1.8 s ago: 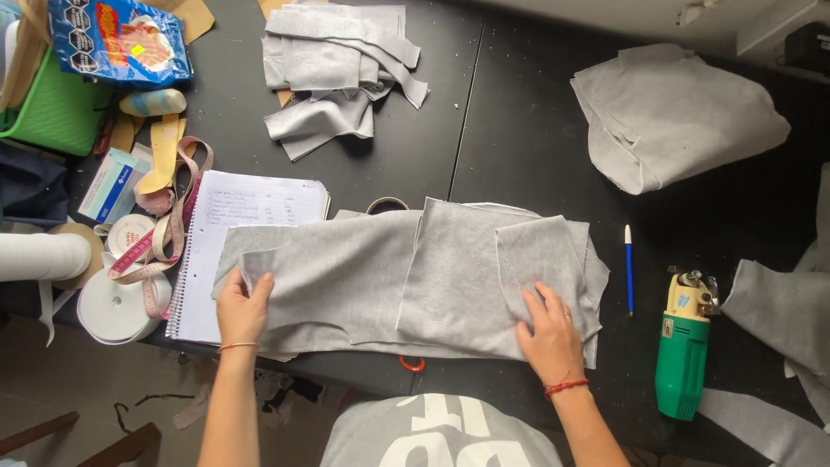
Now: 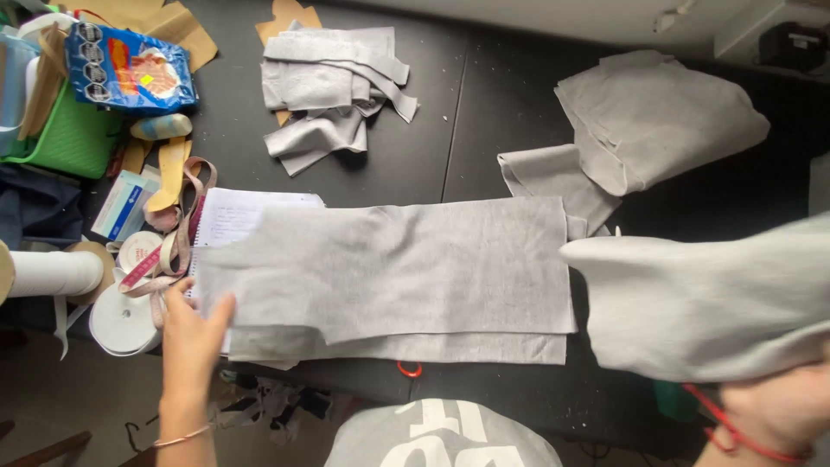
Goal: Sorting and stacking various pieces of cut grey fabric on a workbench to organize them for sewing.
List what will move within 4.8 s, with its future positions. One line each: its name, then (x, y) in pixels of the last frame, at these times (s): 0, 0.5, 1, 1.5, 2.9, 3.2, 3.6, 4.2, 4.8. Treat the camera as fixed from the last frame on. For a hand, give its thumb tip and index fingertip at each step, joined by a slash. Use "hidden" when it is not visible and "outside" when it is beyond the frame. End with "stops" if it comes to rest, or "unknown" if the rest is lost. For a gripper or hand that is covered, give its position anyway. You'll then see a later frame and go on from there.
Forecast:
large grey fabric body panel: (386, 270) (322, 284) stops
rectangular grey fabric sleeve pieces: (707, 305) (428, 296) (453, 260) (448, 239) stops
grey fabric pocket piece: (555, 182) (555, 182) (555, 182) (555, 182) (555, 182) (550, 180) (480, 243) (469, 279) (469, 279)
small creased grey fabric piece: (315, 139) (315, 139) (315, 139) (315, 139) (315, 139) (315, 139) (315, 139) (315, 139) (399, 229)
tiny grey fabric scrap: hidden hidden hidden (473, 231) (473, 231) (452, 220) (150, 407) hidden hidden
left hand: (228, 298)/(189, 281) (333, 303)/(335, 301) (354, 238)/(354, 220) (291, 321)/(266, 305) (471, 259)/(489, 244) (457, 241)/(460, 239) (178, 418)/(180, 410) (264, 220)/(264, 211) (391, 189)/(403, 196)
right hand: outside (502, 331)/(513, 310) (550, 262)/(551, 250) (566, 325)/(581, 314) (548, 261)/(557, 232) (572, 218)/(576, 210) (483, 230)/(482, 216) (528, 280)/(539, 267) (432, 252)/(463, 207)

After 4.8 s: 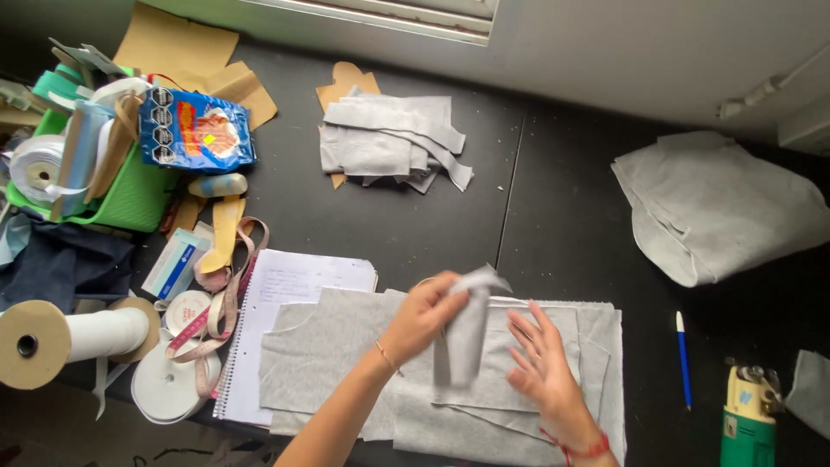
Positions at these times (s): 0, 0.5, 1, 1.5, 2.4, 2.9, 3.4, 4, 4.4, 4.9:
small creased grey fabric piece: (464, 324) (500, 401) (501, 380) (576, 243) stops
narrow grey fabric strip: (396, 119) (396, 119) (400, 118) (411, 85) (462, 337) (477, 358) (448, 355) stops
small grey fabric cuff piece: (367, 153) (367, 153) (367, 153) (367, 153) (367, 153) (367, 153) (377, 142) (484, 386) (503, 395) (492, 415)
left hand: (466, 293)/(475, 297) (443, 382)/(447, 376) (410, 156)/(416, 127) (401, 89)/(403, 86) (443, 323)/(454, 318) (381, 333)/(368, 326) (410, 155)/(408, 147) (526, 408)/(539, 397) (553, 425)/(556, 410) (422, 153)/(425, 133)
right hand: (511, 368)/(531, 304) (563, 379)/(558, 353) (561, 383)/(564, 376) (606, 231)/(631, 202) (492, 365)/(482, 350) (528, 397)/(537, 401) unknown

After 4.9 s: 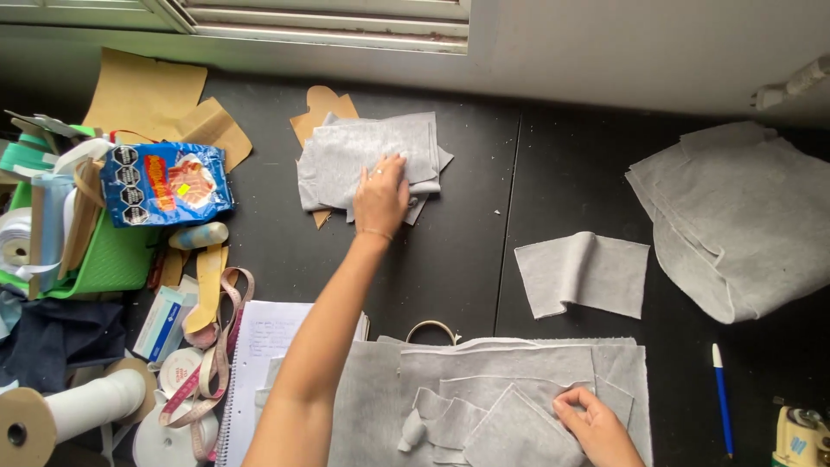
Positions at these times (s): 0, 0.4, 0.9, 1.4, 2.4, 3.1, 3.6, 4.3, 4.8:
grey fabric rectangle: (370, 156) (377, 155) (403, 224) outside (518, 458) (529, 463) hidden hidden hidden
curved grey fabric hood piece: hidden hidden hidden (392, 249) (392, 249) (346, 316) outside outside outside
curved grey fabric hood piece: hidden hidden hidden hidden hidden (397, 398) (397, 398) (362, 397) outside
brown cardboard pattern pieces: (323, 109) (323, 109) (353, 166) (347, 224) stops
left hand: (405, 186)/(405, 164) (404, 186)/(405, 168) (415, 240)/(419, 237) (438, 457)/(447, 428) (415, 353)/(423, 327) (350, 359)/(363, 358) (432, 318)/(423, 285) (273, 338)/(307, 300) (392, 438)/(413, 433)
right hand: (558, 404)/(557, 414) (557, 405)/(556, 413) (551, 422)/(553, 417) outside/(529, 443) outside/(587, 418) outside/(592, 422) outside outside/(586, 433) (540, 452)/(527, 431)

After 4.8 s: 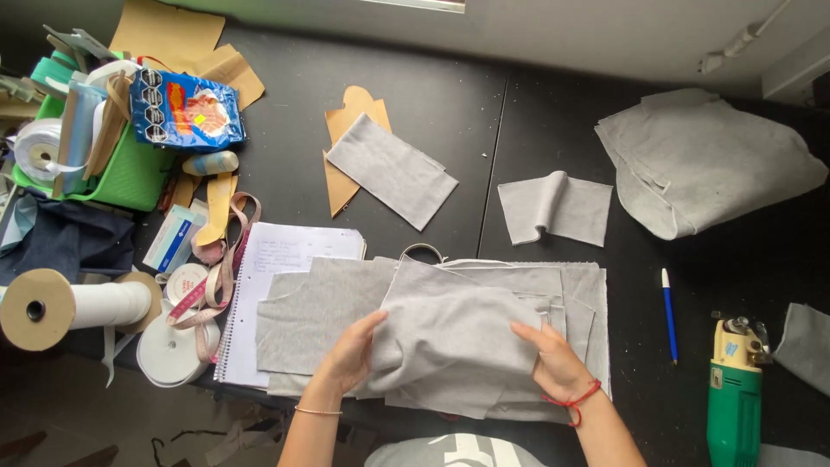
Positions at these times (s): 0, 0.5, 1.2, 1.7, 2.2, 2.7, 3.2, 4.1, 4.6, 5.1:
rectangular grey fabric sleeve pieces: (512, 278) (512, 278) (512, 278) (512, 278) (512, 278) (512, 278) (512, 278) (490, 318) (613, 310) (514, 312)
curved grey fabric hood piece: (456, 331) (494, 341) (475, 331) (499, 298) (495, 334) (491, 328) (478, 335) (485, 330) (500, 327) (511, 325)
long grey fabric band: (392, 171) (392, 171) (392, 171) (392, 171) (392, 171) (392, 171) (392, 171) (392, 171) (390, 158) (377, 71)
left hand: (387, 313)/(405, 315) (404, 320)/(418, 297) (419, 343)/(402, 353) (406, 293)/(413, 282) (419, 374)/(424, 363) (421, 363)/(387, 375) (329, 355)/(319, 338) (452, 342)/(458, 337) (428, 214)/(414, 211) outside
right hand: (513, 322)/(503, 313) (581, 321)/(553, 309) (536, 343)/(527, 335) (592, 298)/(588, 289) (578, 372)/(575, 364) (570, 355)/(569, 347) (494, 389)/(504, 347) (458, 389)/(489, 328) (625, 370)/(642, 355) (511, 381)/(527, 347)

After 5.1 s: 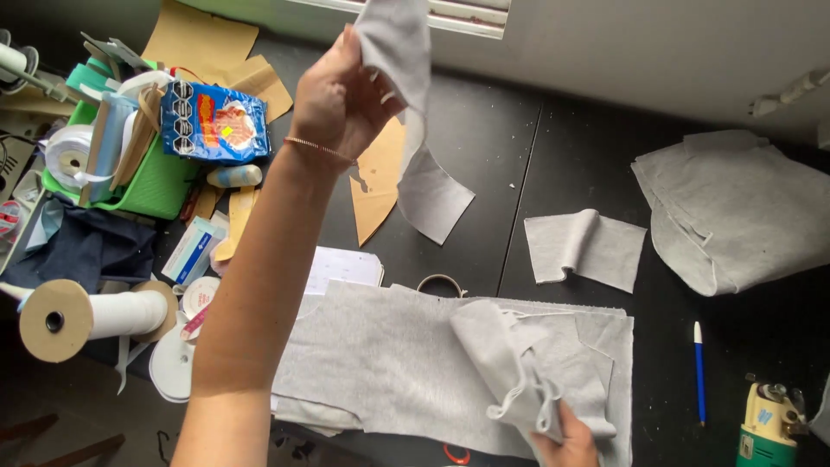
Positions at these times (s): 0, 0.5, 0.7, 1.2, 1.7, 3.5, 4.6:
large grey fabric body panel: (409, 363) (409, 363) (409, 363) (409, 363) (457, 415) (636, 397) (380, 361)
rectangular grey fabric sleeve pieces: (538, 363) (531, 374) (526, 368) (717, 382) (743, 399) hidden (776, 430)
curved grey fabric hood piece: (532, 370) (525, 374) (523, 371) hidden hidden hidden (795, 431)
long grey fabric band: (412, 110) (537, 85) (429, 107) (419, 175) stops
left hand: (356, 32)/(377, 45) outside (288, 65)/(326, 49) (290, 343)/(276, 337) (297, 378)/(273, 377) outside/(662, 414) (287, 364)/(263, 353)
right hand: (529, 431)/(547, 394) (501, 425)/(509, 395) (500, 425)/(505, 398) (694, 448)/(722, 444) (718, 428)/(719, 388) unknown

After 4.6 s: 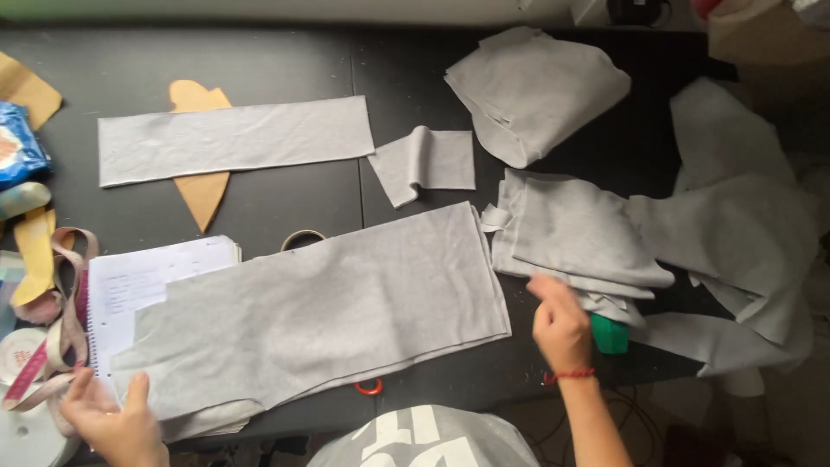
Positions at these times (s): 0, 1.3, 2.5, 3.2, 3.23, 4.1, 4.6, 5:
rectangular grey fabric sleeve pieces: (577, 246) (452, 295) (371, 299) stops
curved grey fabric hood piece: (577, 231) (577, 231) (558, 229) (447, 290) (445, 286) (405, 307) (374, 297) (385, 303)
left hand: (138, 377)/(96, 376) (451, 353)/(468, 336) (358, 323)/(356, 293) (442, 329)/(453, 298) (446, 333)/(461, 307) (348, 308)/(325, 290) (277, 315)/(280, 316) (293, 348)/(304, 336)
right hand: (548, 299)/(526, 288) (473, 315)/(470, 284) (584, 258)/(586, 246) (472, 314)/(479, 284) (473, 317)/(474, 287) (481, 283)/(481, 277) (499, 308)/(488, 310) (473, 326)/(454, 333)

